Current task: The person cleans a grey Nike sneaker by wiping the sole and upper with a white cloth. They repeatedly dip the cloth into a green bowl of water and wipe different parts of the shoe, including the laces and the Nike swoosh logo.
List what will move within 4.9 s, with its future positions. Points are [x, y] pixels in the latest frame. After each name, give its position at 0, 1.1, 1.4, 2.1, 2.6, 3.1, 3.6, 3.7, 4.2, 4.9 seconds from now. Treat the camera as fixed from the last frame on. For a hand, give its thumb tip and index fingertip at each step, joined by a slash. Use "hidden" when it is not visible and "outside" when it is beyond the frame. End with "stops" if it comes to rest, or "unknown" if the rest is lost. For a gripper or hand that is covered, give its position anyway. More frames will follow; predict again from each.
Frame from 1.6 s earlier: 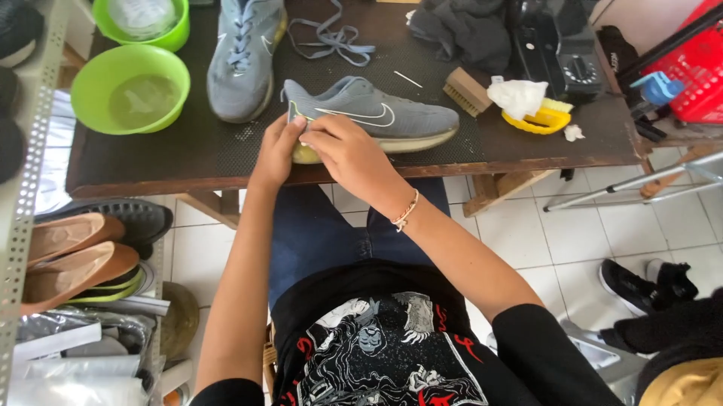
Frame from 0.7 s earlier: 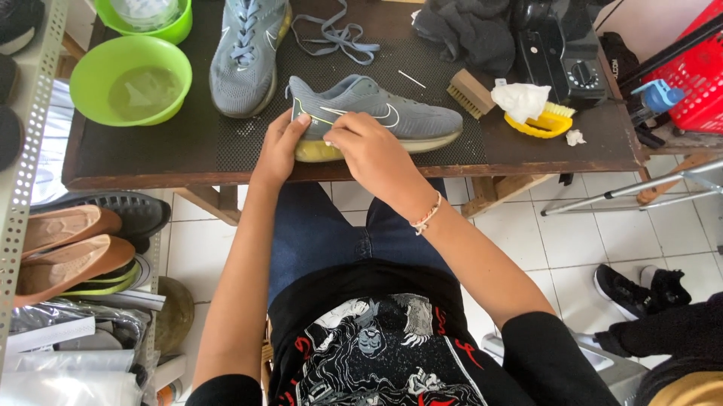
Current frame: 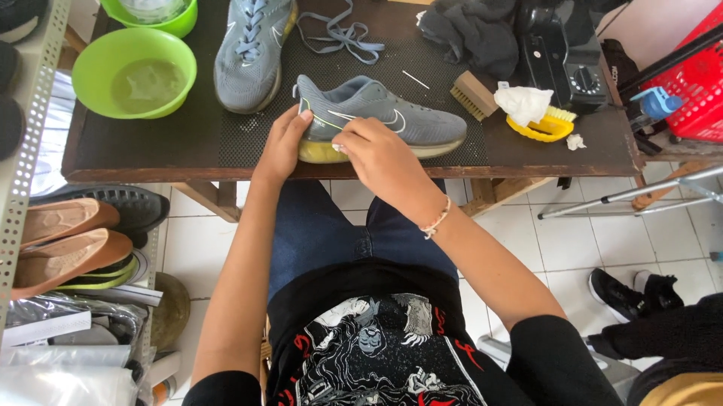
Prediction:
small white cloth wad: [337, 148] [438, 141] [455, 142] [471, 146] [471, 142] [471, 139] [479, 123] [477, 123] [458, 147] [411, 157]
right hand: [342, 145]/[340, 150] [447, 142]/[434, 140] [462, 142]/[453, 138] [471, 147]/[466, 139] [466, 143]/[470, 135] [466, 138]/[470, 132] [481, 123]/[483, 116] [477, 126]/[480, 118] [458, 150]/[457, 142] [414, 158]/[408, 155]

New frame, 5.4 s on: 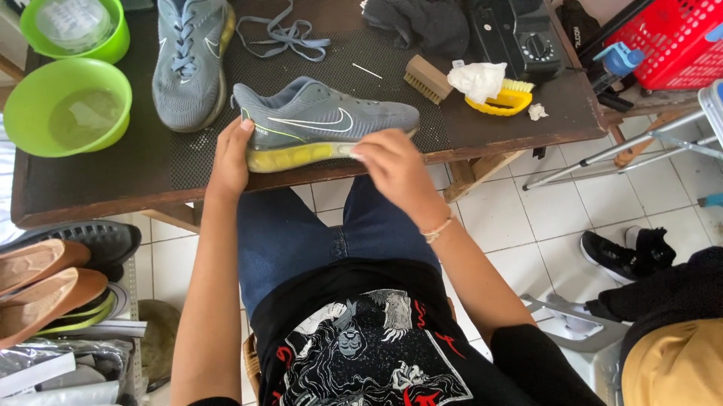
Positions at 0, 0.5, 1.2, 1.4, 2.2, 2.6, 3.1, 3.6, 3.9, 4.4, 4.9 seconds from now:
grey Nike sneaker without laces: [322, 122] [321, 119] [321, 120] [321, 121] [323, 122] [324, 123] [323, 124] [329, 132] [341, 111] [306, 107] [305, 106]
small white cloth wad: [355, 155] [356, 152] [339, 156] [357, 142] [409, 165] [389, 166] [382, 165] [375, 164] [371, 152] [376, 145] [349, 163]
left hand: [255, 117]/[274, 125] [252, 116]/[270, 119] [255, 117]/[273, 123] [253, 119]/[271, 120] [249, 120]/[266, 129] [257, 117]/[276, 123] [258, 118]/[275, 116] [293, 179]/[282, 109] [331, 143]/[302, 138] [336, 170]/[313, 158] [328, 167]/[303, 164]
right hand: [359, 153]/[353, 153] [356, 148]/[354, 151] [338, 151]/[336, 156] [357, 143]/[353, 138] [408, 135]/[390, 159] [374, 137]/[370, 169] [347, 144]/[348, 175] [362, 139]/[360, 168] [362, 134]/[360, 146] [371, 151]/[376, 130] [347, 164]/[343, 156]

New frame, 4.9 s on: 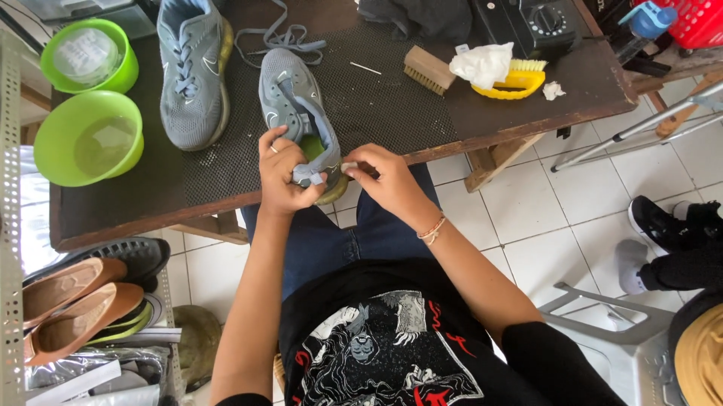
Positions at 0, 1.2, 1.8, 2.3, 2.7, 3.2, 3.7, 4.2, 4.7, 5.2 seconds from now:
small white cloth wad: [348, 168] [339, 187] [350, 172] [346, 178] [345, 175] [342, 184] [331, 193] [339, 190] [351, 184] [344, 194]
right hand: [346, 169]/[341, 162] [339, 188]/[338, 186] [348, 171]/[349, 171] [342, 178]/[342, 176] [341, 177]/[342, 177] [340, 184]/[341, 184] [333, 193]/[330, 193] [339, 190]/[338, 188] [349, 184]/[344, 180] [344, 196]/[338, 192]

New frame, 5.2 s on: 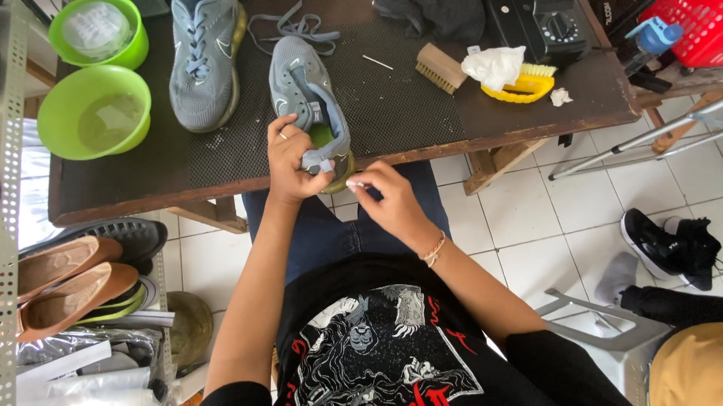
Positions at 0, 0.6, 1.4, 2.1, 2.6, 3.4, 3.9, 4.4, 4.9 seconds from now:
grey Nike sneaker without laces: [308, 104] [308, 103] [309, 107] [308, 104] [309, 104] [309, 105] [308, 105] [272, 114] [255, 116]
small white cloth wad: [354, 184] [358, 184] [351, 188] [351, 173] [338, 195] [346, 184] [356, 148] hidden hidden
left hand: [337, 162]/[311, 160] [336, 163]/[311, 161] [335, 162]/[311, 162] [335, 162]/[310, 161] [336, 161]/[311, 160] [336, 162]/[310, 161] [330, 169]/[308, 164] [274, 185]/[255, 183] [283, 187]/[301, 145]
right hand: [353, 186]/[348, 181] [354, 184]/[352, 180] [348, 188]/[344, 184] [349, 174]/[347, 173] [337, 195]/[333, 192] [345, 186]/[341, 181] [352, 154]/[348, 141] [375, 130]/[363, 137] [371, 141]/[361, 152]

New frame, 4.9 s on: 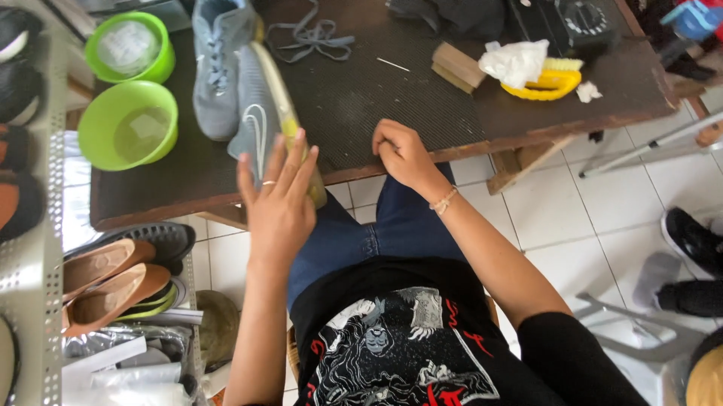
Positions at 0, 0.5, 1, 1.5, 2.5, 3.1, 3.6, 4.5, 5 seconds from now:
grey Nike sneaker without laces: [271, 124] [271, 125] [268, 130] [252, 152] [254, 141] [254, 142] [252, 143] [275, 133] [281, 129]
small white cloth wad: hidden hidden hidden [357, 149] [144, 108] [152, 113] [130, 101] [362, 90] [368, 91]
left hand: [299, 191]/[316, 150] [328, 169]/[295, 131] [332, 191]/[297, 157] [239, 175]/[220, 156] [253, 169]/[231, 147] [254, 170]/[231, 148] [250, 169]/[232, 145] [249, 151]/[253, 143] [306, 111]/[249, 86]
right hand: [386, 143]/[376, 155] [387, 144]/[377, 158] [388, 144]/[379, 156] [354, 151]/[346, 144] [147, 100]/[137, 104] [152, 104]/[148, 112] [126, 94]/[123, 98] [361, 83]/[354, 78] [368, 85]/[362, 79]

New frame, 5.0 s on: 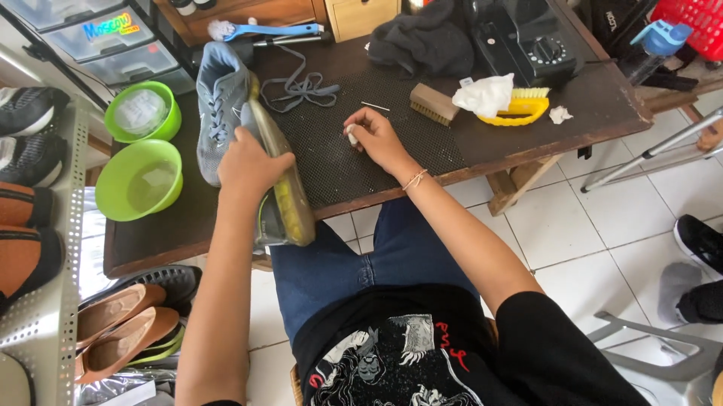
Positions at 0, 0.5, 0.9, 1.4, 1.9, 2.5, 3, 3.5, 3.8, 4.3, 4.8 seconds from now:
grey Nike sneaker without laces: [275, 175] [290, 187] [282, 185] [279, 197] [280, 198] [280, 195] [275, 193] [278, 193] [278, 194] [277, 194] [276, 188]
small white cloth wad: [352, 134] [377, 121] [377, 130] [342, 167] [348, 161] [355, 151] [376, 136] [368, 133] [366, 133] [366, 135] [385, 127]
left hand: [296, 157]/[245, 140] [313, 197]/[317, 147] [336, 180]/[308, 146] [340, 187]/[318, 157] [340, 187]/[319, 158] [341, 186]/[318, 158] [339, 185]/[315, 157] [340, 186]/[316, 157] [340, 186]/[315, 158] [339, 188]/[316, 158] [335, 179]/[311, 154]
right hand: [351, 129]/[346, 125] [378, 114]/[373, 110] [370, 132]/[371, 121] [343, 163]/[338, 163] [349, 158]/[345, 160] [356, 149]/[350, 149] [374, 139]/[374, 120] [366, 134]/[363, 129] [364, 135]/[361, 128] [364, 136]/[361, 131] [382, 124]/[384, 122]

